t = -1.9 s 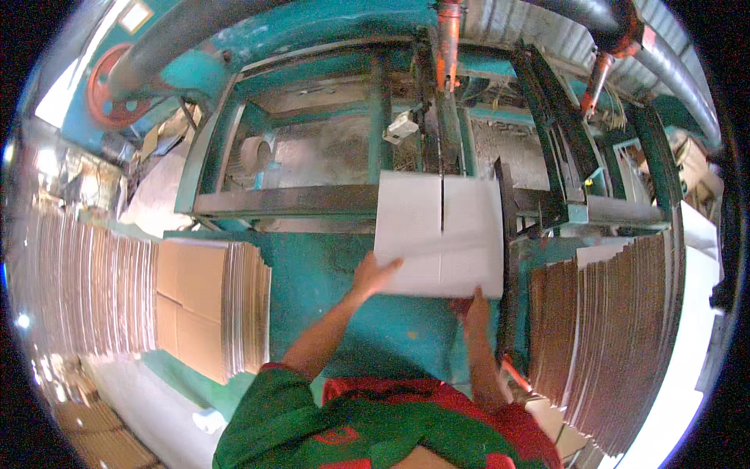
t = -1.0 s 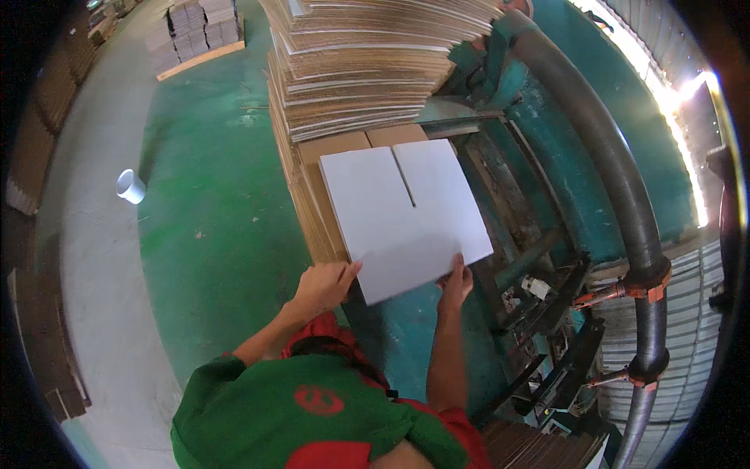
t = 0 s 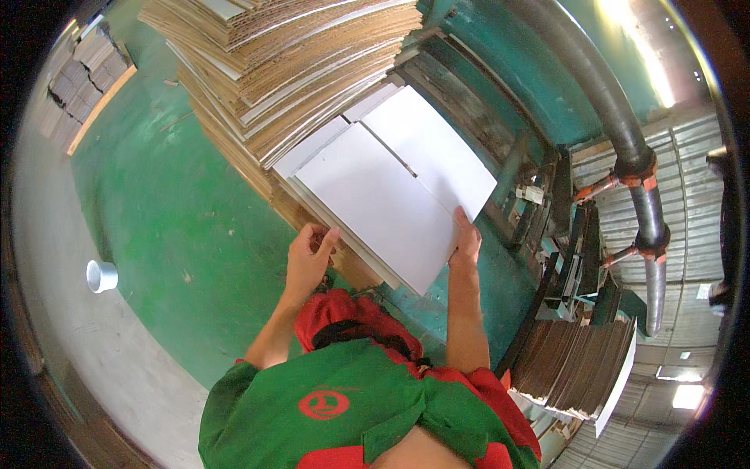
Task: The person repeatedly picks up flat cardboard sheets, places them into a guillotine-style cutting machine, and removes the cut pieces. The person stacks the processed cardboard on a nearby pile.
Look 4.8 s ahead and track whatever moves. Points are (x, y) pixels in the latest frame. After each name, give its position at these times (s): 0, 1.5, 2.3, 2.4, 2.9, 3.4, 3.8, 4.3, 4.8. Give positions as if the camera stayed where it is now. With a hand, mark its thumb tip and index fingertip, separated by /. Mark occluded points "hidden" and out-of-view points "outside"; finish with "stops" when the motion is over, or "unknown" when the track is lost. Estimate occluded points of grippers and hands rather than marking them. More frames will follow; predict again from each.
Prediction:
slotted white cardboard sheet: (401, 188) (533, 297) (616, 321) (614, 317) (616, 306) (606, 299) (578, 283) stops
slotted white cardboard sheet: hidden (505, 242) (499, 266) (500, 267) (506, 265) (504, 268) stops
left hand: (338, 230)/(329, 240) (479, 272)/(470, 261) (479, 271)/(474, 270) (479, 272)/(475, 270) (479, 275)/(476, 273) stops
right hand: (459, 207)/(456, 209) (552, 347)/(555, 341) (637, 325)/(661, 307) (637, 324)/(661, 306) (641, 313)/(662, 292) (631, 289)/(641, 265) (595, 264)/(605, 240) stops

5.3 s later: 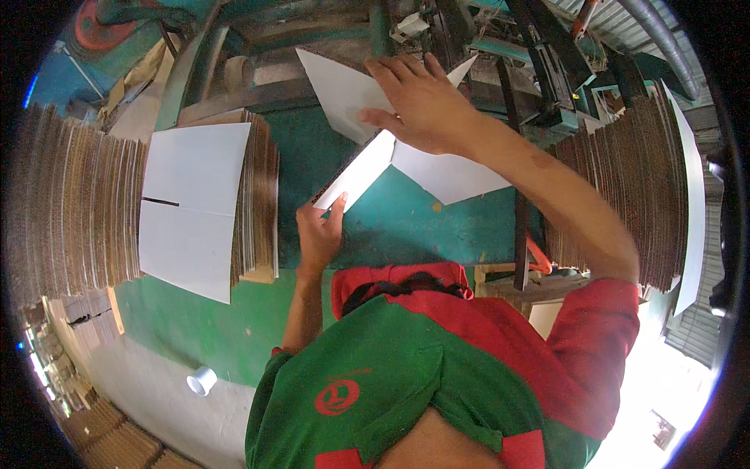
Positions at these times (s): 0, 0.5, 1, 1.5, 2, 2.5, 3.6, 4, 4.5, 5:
slotted white cardboard sheet: (404, 135) (440, 166) (461, 203) (448, 124) (426, 73) (519, 126) (558, 5) (150, 336) (178, 295) (151, 260)
slotted white cardboard sheet: (373, 158) (373, 156) (389, 139) (387, 136) (378, 128) (365, 104) (303, 90) (195, 221) hidden hidden
left hand: (342, 197)/(344, 190) (354, 187)/(351, 177) (357, 187)/(351, 182) (355, 186)/(350, 180) (347, 174)/(344, 171) (322, 152)/(308, 144) (292, 171)/(288, 161) (287, 218)/(277, 207) (227, 294)/(239, 298) (269, 295)/(272, 292)
right hand: (369, 110)/(376, 59) (361, 124)/(381, 72) (436, 80)/(442, 60) (427, 137)/(431, 120) (419, 124)/(420, 100) (431, 91)/(423, 54) (629, 78)/(612, 68) (379, 167)/(369, 162) (287, 190)/(304, 167) (262, 178)/(286, 141)

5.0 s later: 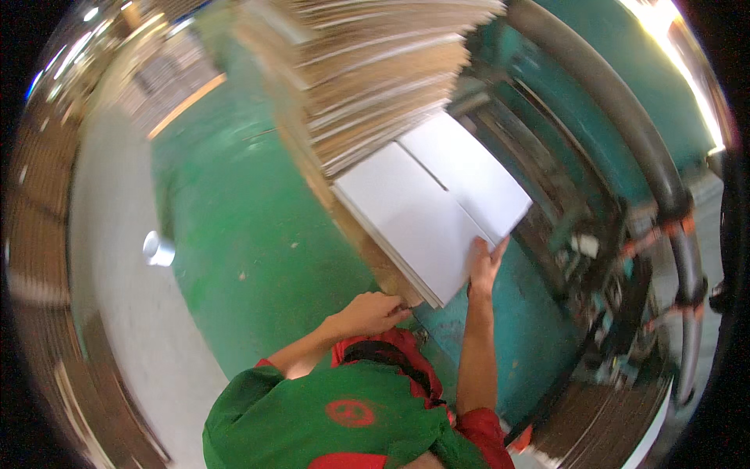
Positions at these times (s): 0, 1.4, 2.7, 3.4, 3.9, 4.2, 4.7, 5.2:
slotted white cardboard sheet: (434, 205) (456, 194) stops
bunch of white cardboard sheets: hidden (641, 461) (645, 411) (557, 425) (555, 358) (545, 341) (520, 327) (545, 315)
left hand: (409, 314)/(400, 311) (627, 457)/(648, 434) (662, 351)/(659, 348) (463, 391)/(457, 394) (542, 299)/(547, 281) (529, 306)/(542, 277) (501, 306)/(497, 288) (519, 313)/(508, 299)
right hand: (479, 243)/(505, 238) (336, 456)/(334, 453) (377, 434)/(371, 431) (537, 444)/(537, 440) (550, 403)/(566, 405) (539, 383)/(547, 387) (529, 367)/(538, 366) (543, 369)/(539, 370)

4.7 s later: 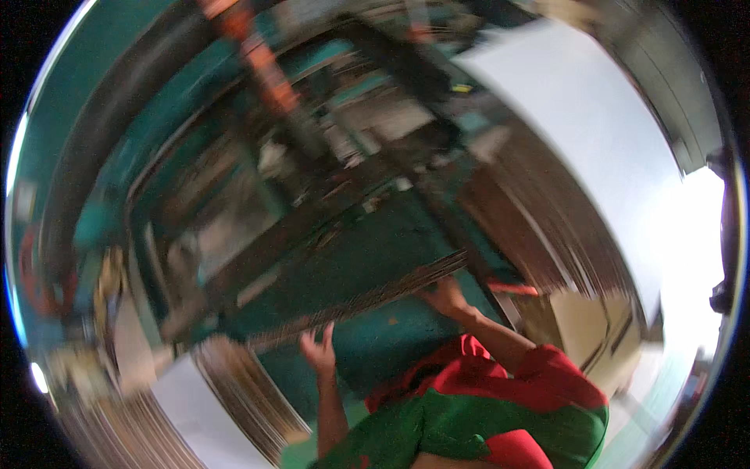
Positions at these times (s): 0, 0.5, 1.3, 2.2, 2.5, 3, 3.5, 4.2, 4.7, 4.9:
bunch of white cardboard sheets: (357, 303) (343, 253) (330, 194) (380, 260) (471, 321) (403, 353) (225, 455) (210, 444) hidden hidden
left hand: (327, 327)/(309, 325) (337, 309)/(322, 313) (320, 240)/(308, 250) (374, 334)/(351, 332) (400, 370)/(388, 362) (373, 395)/(350, 397) (289, 449)/(289, 438) (347, 447)/(346, 438) (466, 404)/(468, 373) (588, 282)/(621, 242)
right hand: (414, 292)/(420, 271) (428, 259)/(432, 252) (407, 198)/(403, 208) (456, 267)/(440, 275) (450, 265)/(428, 269) (390, 287)/(377, 289) (256, 387)/(248, 361) (247, 412)/(249, 380) (489, 393)/(486, 391) (488, 415)/(484, 414)

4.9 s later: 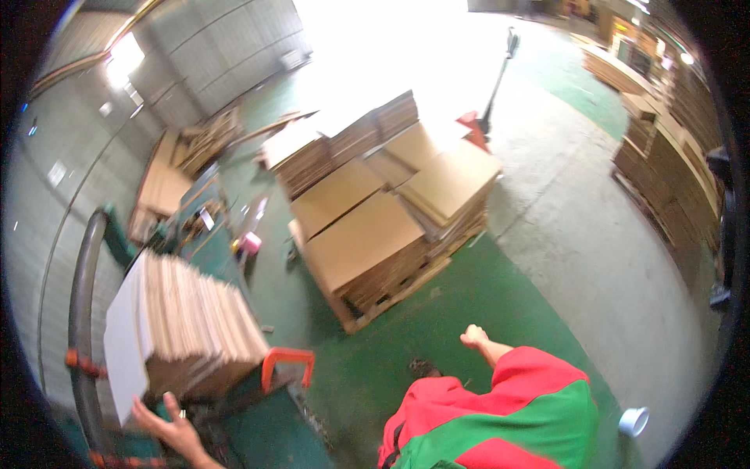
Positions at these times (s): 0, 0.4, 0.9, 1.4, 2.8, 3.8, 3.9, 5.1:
bunch of white cardboard sheets: (123, 346) (121, 311) (125, 311) hidden outside outside outside outside
plain white cardboard sheet: hidden hidden hidden hidden (224, 408) (240, 388) (240, 388) (159, 280)
left hand: (163, 398)/(133, 398) (144, 351)/(125, 343) (142, 388)/(127, 374) unknown
right hand: (465, 338)/(469, 337) (466, 361)/(468, 364) (450, 321)/(452, 323) (420, 358)/(422, 359) outside/(275, 461) (287, 399)/(284, 392) (286, 392)/(284, 383) (174, 250)/(172, 239)

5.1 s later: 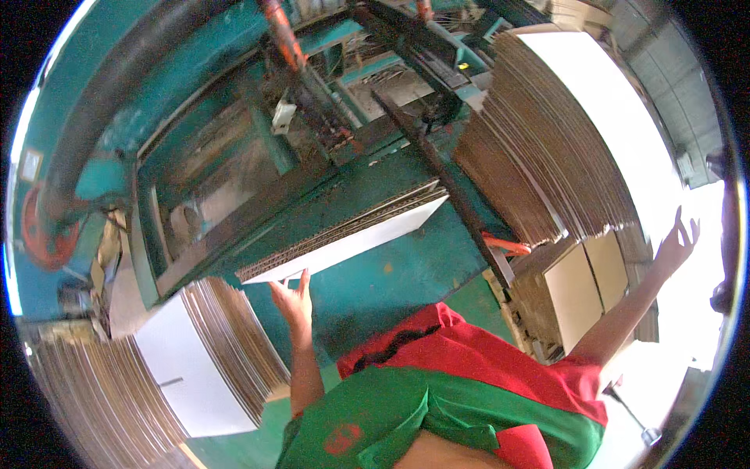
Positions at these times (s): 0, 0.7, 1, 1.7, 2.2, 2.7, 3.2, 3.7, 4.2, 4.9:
bunch of white cardboard sheets: (346, 234) (339, 207) (360, 184) (365, 179) (338, 139) (333, 153) (355, 265) (171, 372) (209, 378) (188, 378)
plain white cardboard sheet: (621, 129) (598, 110) stops
left hand: (307, 270)/(270, 264) (323, 265)/(298, 266) (339, 228)/(321, 235) (346, 220)/(327, 229) (312, 173)/(296, 182) (304, 187)/(295, 189) (339, 317)/(324, 320) (261, 406)/(255, 404) (277, 416)/(281, 416) (334, 405)/(331, 398)
right hand: (672, 214)/(676, 208) (415, 226)/(421, 210) (432, 194)/(428, 198) (428, 195)/(422, 207) (391, 146)/(386, 161) (381, 165)/(378, 181) (427, 263)/(419, 274) (241, 275)/(239, 261) (230, 314)/(230, 289) (404, 342)/(407, 331)

